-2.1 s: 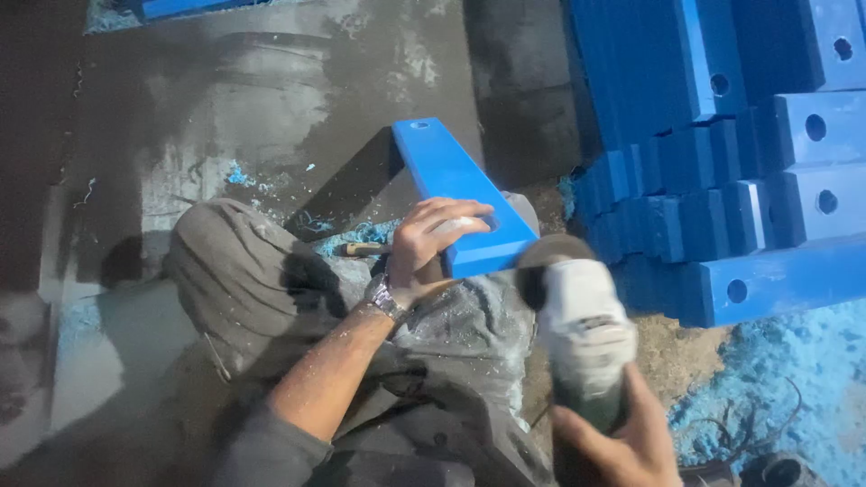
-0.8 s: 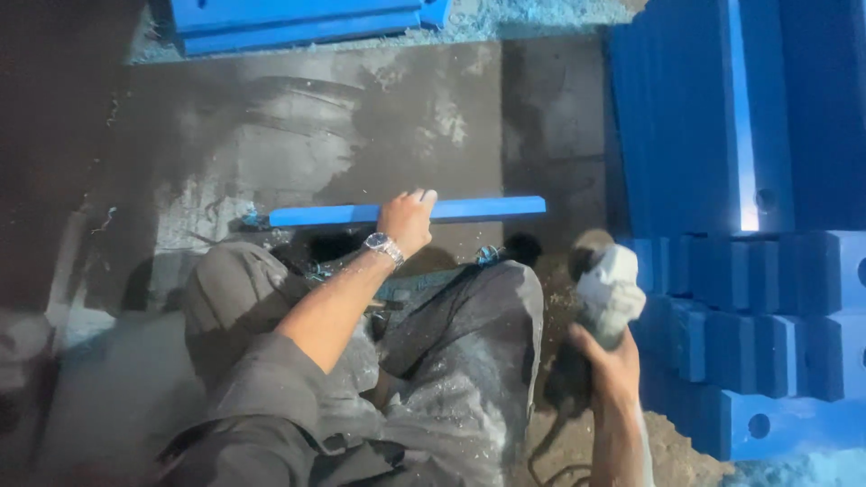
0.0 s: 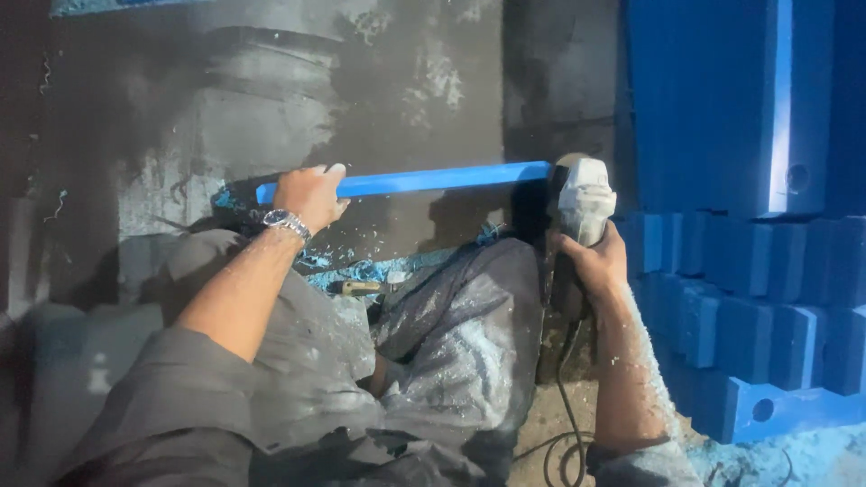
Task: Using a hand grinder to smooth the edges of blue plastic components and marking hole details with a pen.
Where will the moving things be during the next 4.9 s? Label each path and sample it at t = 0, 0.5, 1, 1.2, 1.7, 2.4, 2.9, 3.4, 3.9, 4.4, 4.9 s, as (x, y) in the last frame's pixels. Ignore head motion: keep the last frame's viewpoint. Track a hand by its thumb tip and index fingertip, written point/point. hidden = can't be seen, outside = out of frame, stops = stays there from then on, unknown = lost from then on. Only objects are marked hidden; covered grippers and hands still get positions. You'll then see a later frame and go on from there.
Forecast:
blue plastic bar with two holes: (406, 181) (406, 182) (407, 181) (405, 182) (412, 178) (490, 158) (492, 165) (502, 164) (501, 165) (502, 164) (483, 163)
angle grinder: (583, 216) (534, 213) (547, 212) (550, 210) (494, 210) (539, 207) (519, 211) (426, 225) (442, 222) (408, 227) (479, 252)
left hand: (346, 202)/(336, 183) (348, 202)/(339, 183) (347, 200)/(338, 182) (349, 201)/(340, 183) (349, 200)/(339, 182) (416, 185)/(417, 169) (376, 205)/(371, 184) (369, 207)/(371, 180) (375, 208)/(374, 183) (373, 210)/(372, 176) (369, 198)/(375, 179)
right hand: (558, 237)/(581, 220) (510, 245)/(549, 219) (529, 240)/(558, 215) (526, 242)/(559, 219) (478, 247)/(512, 217) (514, 238)/(541, 215) (496, 242)/(526, 215) (415, 268)/(447, 229) (428, 263)/(461, 219) (400, 273)/(434, 230) (454, 286)/(482, 250)

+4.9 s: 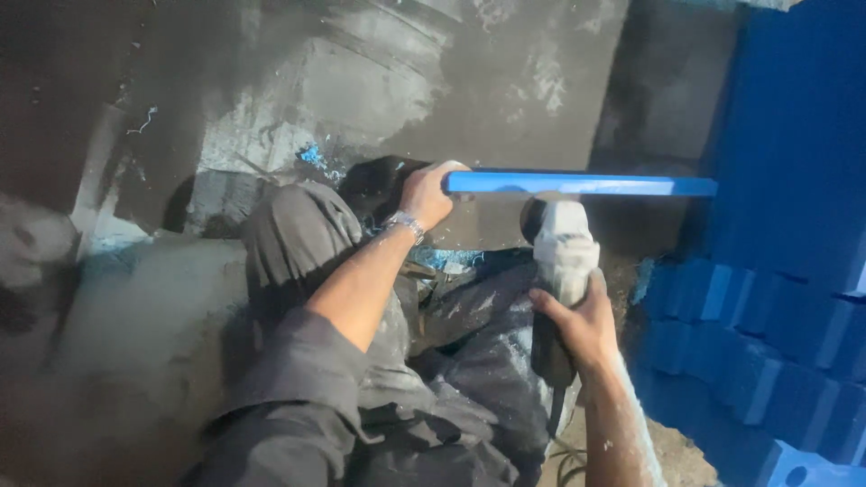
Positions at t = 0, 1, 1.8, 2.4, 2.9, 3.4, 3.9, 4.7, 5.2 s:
blue plastic bar with two holes: (579, 184) (548, 195) (528, 201) (585, 146) (551, 233) (532, 226) (526, 228) (519, 222) (519, 226)
angle grinder: (563, 268) (488, 291) (639, 251) (712, 299) (673, 378) (651, 379) (648, 370) (623, 370) (628, 374)
left hand: (455, 191)/(467, 174) (416, 199)/(441, 185) (408, 215)/(431, 190) (520, 159)/(518, 113) (568, 290)/(596, 269) (517, 295)/(581, 250) (512, 306)/(574, 261) (528, 290)/(572, 258) (546, 314)/(572, 262)
right hand: (533, 294)/(562, 266) (477, 338)/(487, 281) (630, 257)/(625, 248) (682, 315)/(686, 293) (630, 414)/(655, 377) (608, 411)/(644, 362) (601, 408)/(640, 351) (577, 414)/(618, 355) (580, 410)/(627, 359)

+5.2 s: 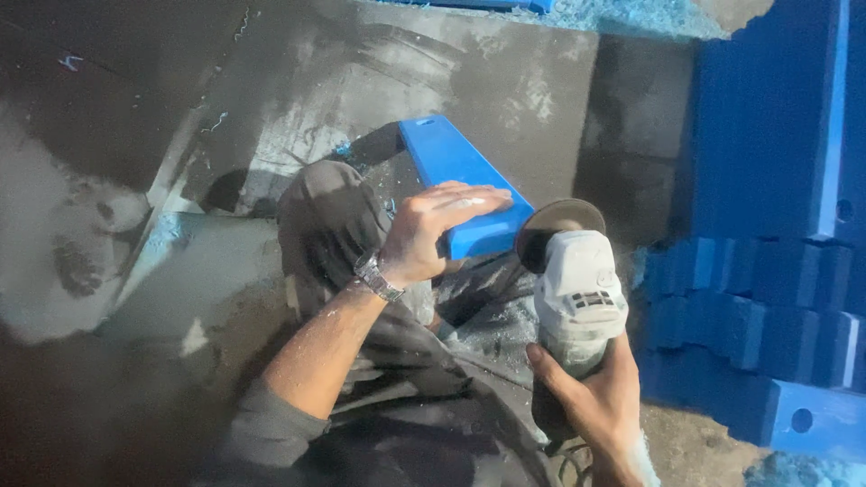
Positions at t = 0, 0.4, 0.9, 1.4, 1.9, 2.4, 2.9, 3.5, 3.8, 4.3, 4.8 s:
blue plastic bar with two holes: (457, 176) (460, 174) (474, 189) (479, 183) (476, 194) (490, 210) (493, 211) (489, 209) (488, 210) (479, 211) (483, 233)
angle grinder: (578, 319) (546, 325) (591, 365) (531, 371) (596, 360) (676, 405) (595, 384) (587, 366) (592, 362) (601, 348) (599, 362)
left hand: (488, 251)/(502, 202) (481, 247)/(499, 204) (489, 245)/(507, 218) (493, 238)/(521, 221) (496, 244)/(520, 231) (498, 252)/(521, 238) (505, 262)/(507, 262) (501, 266)/(502, 269) (503, 272)/(505, 274) (501, 280)/(505, 284) (527, 308)/(542, 296)
right hand: (535, 351)/(579, 309) (516, 366)/(547, 313) (556, 412)/(586, 358) (515, 425)/(542, 366) (567, 400)/(587, 361) (684, 486)/(647, 423) (574, 428)/(612, 394) (565, 405)/(581, 372) (570, 388)/(604, 389) (580, 372)/(618, 370) (544, 348)/(535, 341)

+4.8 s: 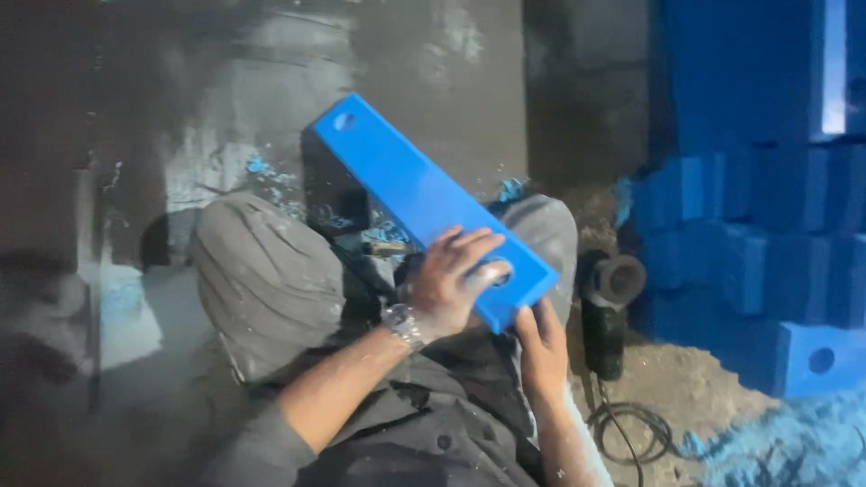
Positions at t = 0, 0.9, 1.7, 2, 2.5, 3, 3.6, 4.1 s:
blue plastic bar with two holes: (426, 206) (348, 167) (348, 169) (345, 167) (345, 171) (351, 171) (351, 174) (355, 165)
small pen-like deburring tool: (386, 246) (424, 217) (401, 201) (480, 170) (462, 137) (445, 147) (462, 154) (439, 152)
left hand: (490, 284)/(502, 269) (361, 202)/(352, 135) (368, 198)/(368, 133) (396, 200)/(380, 124) (400, 200)/(379, 126) (408, 200)/(387, 128) (409, 202)/(385, 130) (414, 194)/(392, 123)
right hand: (521, 312)/(512, 302) (437, 221)/(446, 201) (407, 218)/(423, 177) (493, 175)/(517, 160) (476, 146)/(498, 124) (481, 160)/(479, 144) (482, 157)/(502, 157) (463, 155)/(478, 154)

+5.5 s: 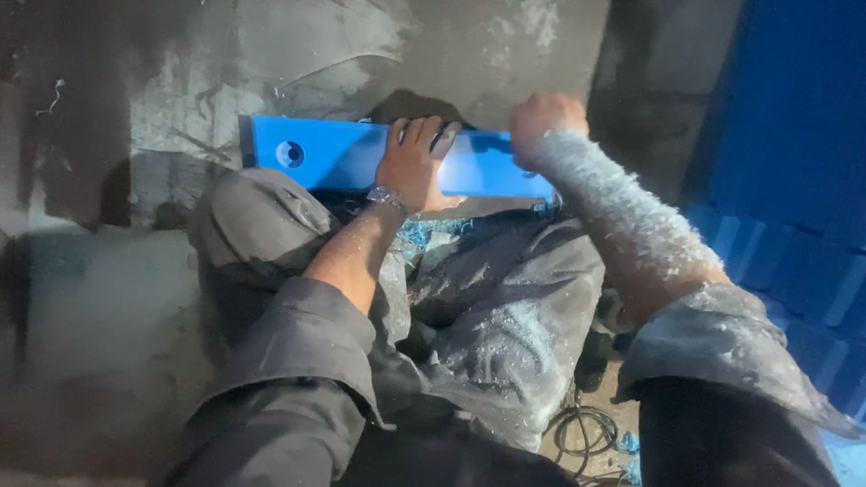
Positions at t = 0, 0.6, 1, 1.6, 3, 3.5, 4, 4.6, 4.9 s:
blue plastic bar with two holes: (406, 158) (399, 161) (398, 157) (394, 157) (405, 160) (474, 153) (494, 150) (515, 151) (503, 148)
small pen-like deburring tool: hidden (527, 170) (526, 170) (525, 171) (557, 163) (598, 163) (505, 177) (457, 151) (454, 139)
left hand: (456, 201)/(455, 126) (457, 202)/(453, 127) (454, 201)/(455, 127) (459, 199)/(456, 122) (459, 198)/(456, 118) (502, 141)/(515, 109) (383, 185)/(368, 111) (431, 193)/(415, 118) (430, 190)/(414, 121)
right hand: (526, 153)/(531, 140) (540, 176)/(535, 172) (480, 148)/(485, 145) (534, 179)/(533, 173) (551, 152)/(586, 144) (608, 167)/(595, 173) (508, 177)/(505, 174) (457, 157)/(460, 145) (451, 140)/(460, 130)

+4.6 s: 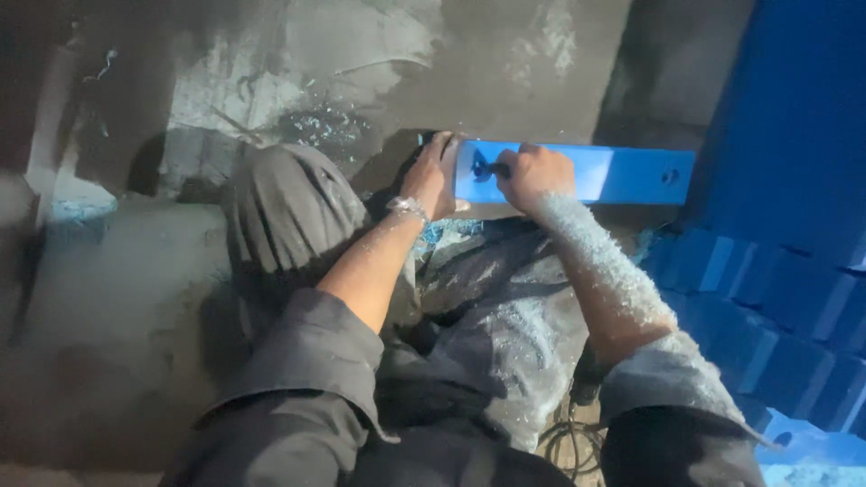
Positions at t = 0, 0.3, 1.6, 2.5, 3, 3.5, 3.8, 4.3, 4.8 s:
blue plastic bar with two holes: (575, 174) (575, 173) (577, 169) (489, 184) (528, 83) outside stops
small pen-like deburring tool: (498, 169) (496, 157) (527, 168) (516, 230) (531, 143) (498, 72) (454, 213) hidden hidden
left hand: (466, 208)/(458, 133) (466, 204)/(457, 136) (464, 204)/(466, 133) (444, 237)/(437, 165) (417, 149)/(384, 126) (441, 160)/(424, 148) (455, 202)/(440, 187) (462, 205)/(452, 193) (560, 294)/(555, 278)
right hand: (498, 175)/(501, 164) (494, 158)/(503, 149) (518, 172)/(525, 179) (526, 199)/(519, 214) (555, 101)/(553, 110) (487, 68)/(483, 75) (464, 232)/(464, 207) (459, 245)/(464, 213) (727, 389)/(787, 395)

